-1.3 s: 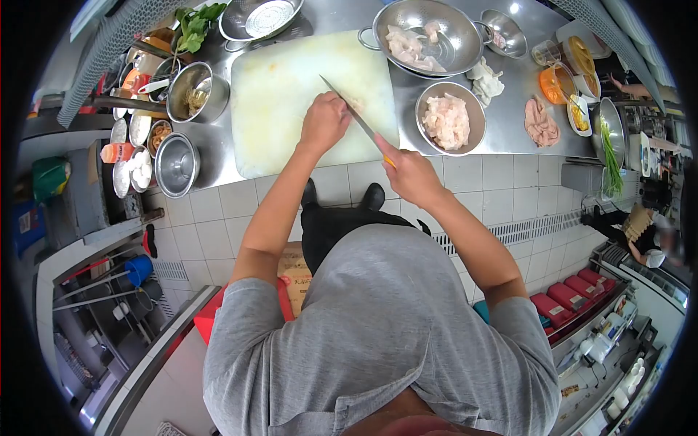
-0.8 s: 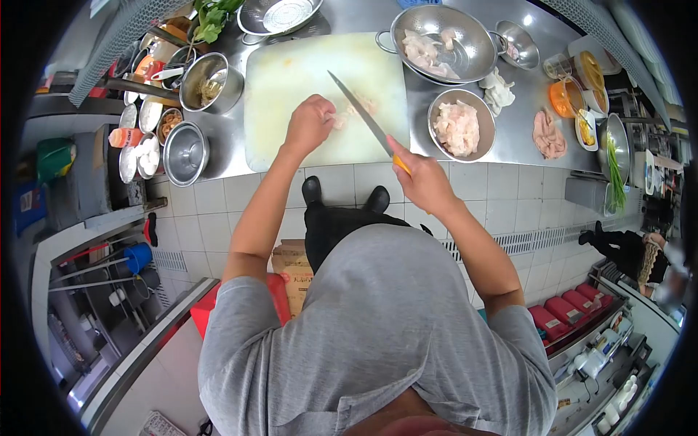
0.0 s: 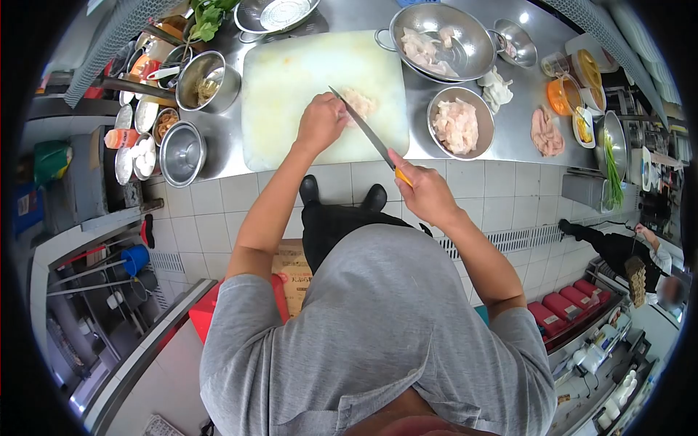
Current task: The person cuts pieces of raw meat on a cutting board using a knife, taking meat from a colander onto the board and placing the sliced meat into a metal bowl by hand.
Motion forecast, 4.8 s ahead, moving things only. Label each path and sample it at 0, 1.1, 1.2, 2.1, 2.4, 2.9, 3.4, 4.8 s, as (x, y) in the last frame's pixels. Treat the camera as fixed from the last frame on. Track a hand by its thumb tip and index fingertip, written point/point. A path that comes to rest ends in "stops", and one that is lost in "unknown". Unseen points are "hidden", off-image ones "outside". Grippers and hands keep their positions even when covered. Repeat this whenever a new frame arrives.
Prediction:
knife with yellow handle: (372, 136) (397, 131) (382, 134) (380, 137) (376, 138) (378, 129) (363, 134) (368, 138)
raw meat pieces: (351, 108) (358, 113) (354, 118) (354, 119) (355, 124) (349, 120) (357, 117) (345, 121)
left hand: (343, 119)/(341, 113) (349, 121)/(352, 105) (347, 128)/(342, 114) (355, 124)/(351, 114) (353, 125)/(354, 116) (347, 121)/(342, 112) (347, 126)/(345, 120) (334, 133)/(332, 127)
right hand: (400, 182)/(391, 148) (414, 179)/(412, 147) (406, 182)/(400, 149) (403, 184)/(396, 151) (401, 184)/(391, 151) (403, 176)/(393, 142) (392, 178)/(380, 147) (402, 185)/(388, 151)

